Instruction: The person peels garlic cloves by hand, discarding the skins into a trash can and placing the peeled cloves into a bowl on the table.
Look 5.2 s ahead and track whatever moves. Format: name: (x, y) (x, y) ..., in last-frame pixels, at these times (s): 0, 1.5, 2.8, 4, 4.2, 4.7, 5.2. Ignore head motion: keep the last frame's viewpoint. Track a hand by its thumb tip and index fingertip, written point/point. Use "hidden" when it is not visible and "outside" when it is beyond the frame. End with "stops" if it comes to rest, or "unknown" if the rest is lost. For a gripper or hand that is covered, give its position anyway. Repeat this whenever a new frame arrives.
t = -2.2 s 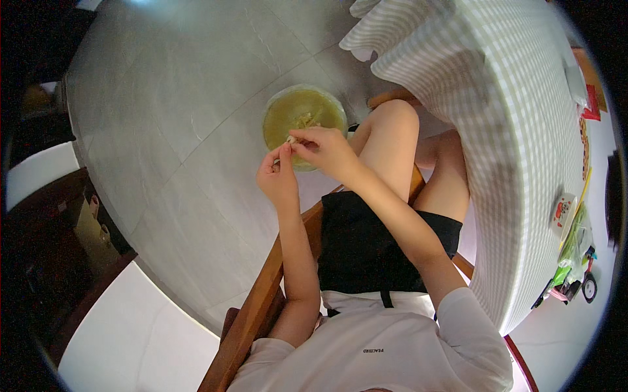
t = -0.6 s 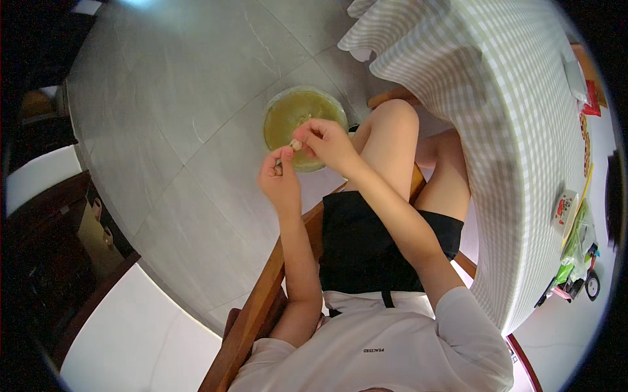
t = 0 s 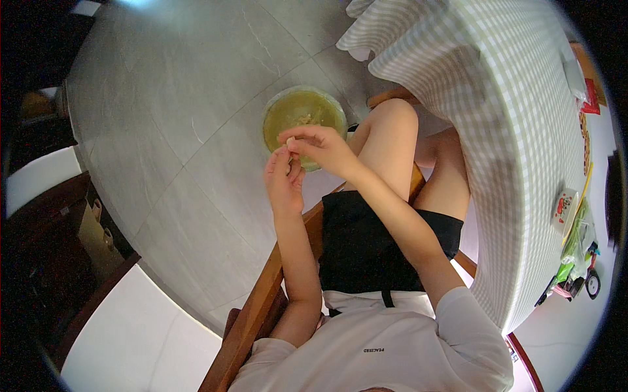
garlic clove: (290, 142) (306, 145) (311, 144) (311, 141) (312, 142) (303, 148) (308, 146)
left hand: (281, 150)/(290, 149) (299, 149)/(299, 143) (302, 146)/(304, 140) (296, 145)/(295, 141) (303, 145)/(302, 140) (296, 146)/(296, 136) (302, 151)/(297, 142)
right hand: (294, 141)/(285, 135) (310, 149)/(312, 137) (316, 148)/(320, 147) (316, 146)/(316, 145) (316, 146)/(315, 145) (319, 141)/(314, 153) (315, 139)/(314, 141)

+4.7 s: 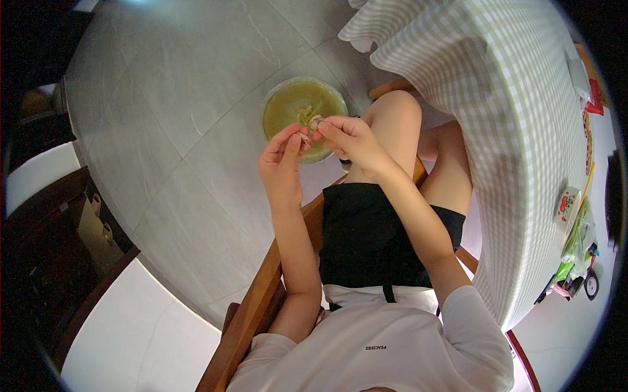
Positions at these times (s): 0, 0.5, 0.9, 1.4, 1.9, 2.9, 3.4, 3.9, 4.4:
garlic clove: (304, 138) (309, 136) (310, 135) (315, 135) (323, 129) (318, 132) (316, 145) (320, 151) (322, 145)
left hand: (297, 136)/(297, 126) (303, 141)/(298, 132) (303, 142)/(300, 135) (315, 144)/(312, 138) (300, 132)/(299, 128) (296, 129)/(304, 122) (307, 134)/(318, 143) (304, 136)/(321, 151) (318, 140)/(328, 145)
right hand: (320, 131)/(315, 144) (316, 128)/(315, 131) (317, 130)/(315, 131) (320, 133)/(324, 133) (331, 121)/(333, 122) (319, 138)/(321, 139) (326, 150)/(329, 152) (330, 157)/(328, 158) (329, 155)/(329, 154)

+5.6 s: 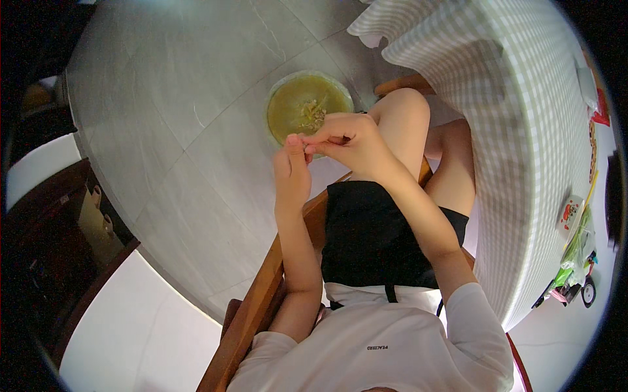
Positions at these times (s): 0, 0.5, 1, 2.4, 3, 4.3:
left hand: (290, 134)/(312, 154) (287, 135)/(311, 141) (289, 139)/(311, 147) (293, 132)/(309, 138) (310, 131)/(321, 136) (573, 208)/(572, 213)
right hand: (313, 151)/(309, 142) (311, 148)/(306, 133) (312, 146)/(304, 136) (308, 143)/(305, 135) (332, 154)/(334, 152) (560, 228)/(565, 216)

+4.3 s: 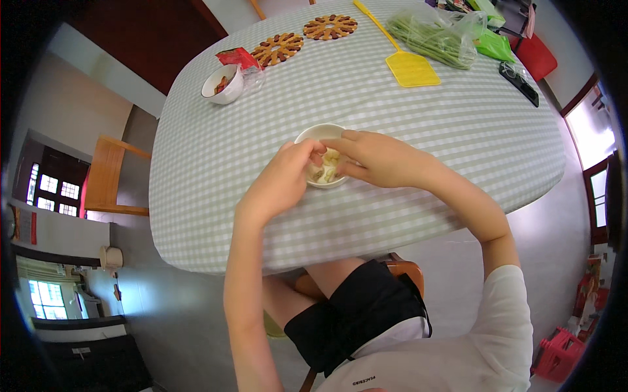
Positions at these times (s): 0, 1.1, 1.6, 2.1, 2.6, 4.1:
small garlic clove: hidden (226, 318) (240, 347) (240, 349) (233, 348) (244, 342)
left hand: (306, 160)/(321, 148) (230, 322)/(225, 316) (241, 352)/(238, 346) (244, 351)/(242, 347) (235, 356)/(232, 350) (248, 343)/(245, 342)
right hand: (346, 166)/(336, 152) (224, 320)/(210, 314) (243, 352)/(227, 344) (239, 350)/(237, 347) (233, 349)/(237, 352) (244, 341)/(243, 339)

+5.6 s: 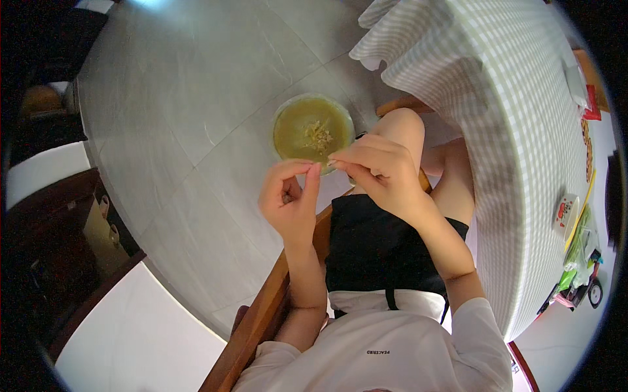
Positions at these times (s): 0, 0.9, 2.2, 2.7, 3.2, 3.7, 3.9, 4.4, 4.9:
small garlic clove: (331, 162) (335, 173) (350, 157) (336, 189) (349, 208) (348, 205) (344, 200) (338, 193) (339, 192)
left hand: (311, 167)/(307, 162) (326, 177)/(324, 171) (308, 157)/(304, 153) (334, 191)/(327, 183) (339, 209)/(338, 201) (338, 207)/(336, 200) (334, 204)/(333, 195) (328, 196)/(324, 191) (325, 194)/(321, 193)
right hand: (346, 166)/(340, 155) (355, 178)/(346, 166) (362, 154)/(349, 175) (346, 189)/(343, 182) (345, 210)/(351, 199) (356, 209)/(355, 195) (354, 206)/(353, 193) (345, 195)/(342, 188) (347, 190)/(334, 201)

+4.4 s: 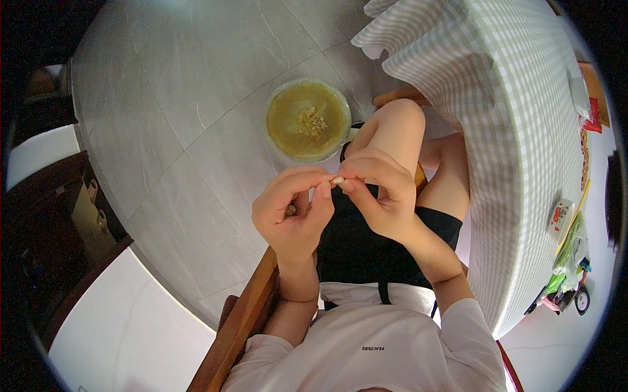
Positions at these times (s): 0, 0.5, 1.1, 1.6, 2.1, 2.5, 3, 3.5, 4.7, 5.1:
small garlic clove: (338, 180) (338, 179) (340, 174) (332, 176) (344, 187) (339, 209) (337, 206) (348, 209) (354, 202) (354, 203)
left hand: (326, 183)/(322, 178) (323, 181)/(320, 179) (295, 144)/(295, 137) (328, 177)/(324, 167) (341, 190)/(333, 184) (344, 212)/(330, 206) (333, 206)/(321, 198) (346, 206)/(337, 201) (344, 198)/(346, 189) (348, 199)/(350, 189)
right hand: (344, 183)/(342, 175) (348, 178)/(333, 188) (351, 173)/(345, 189) (344, 183)/(335, 187) (350, 198)/(352, 190) (353, 200)/(351, 197) (349, 212)/(349, 201) (354, 205)/(356, 204) (362, 198)/(351, 204) (362, 200)/(351, 202)

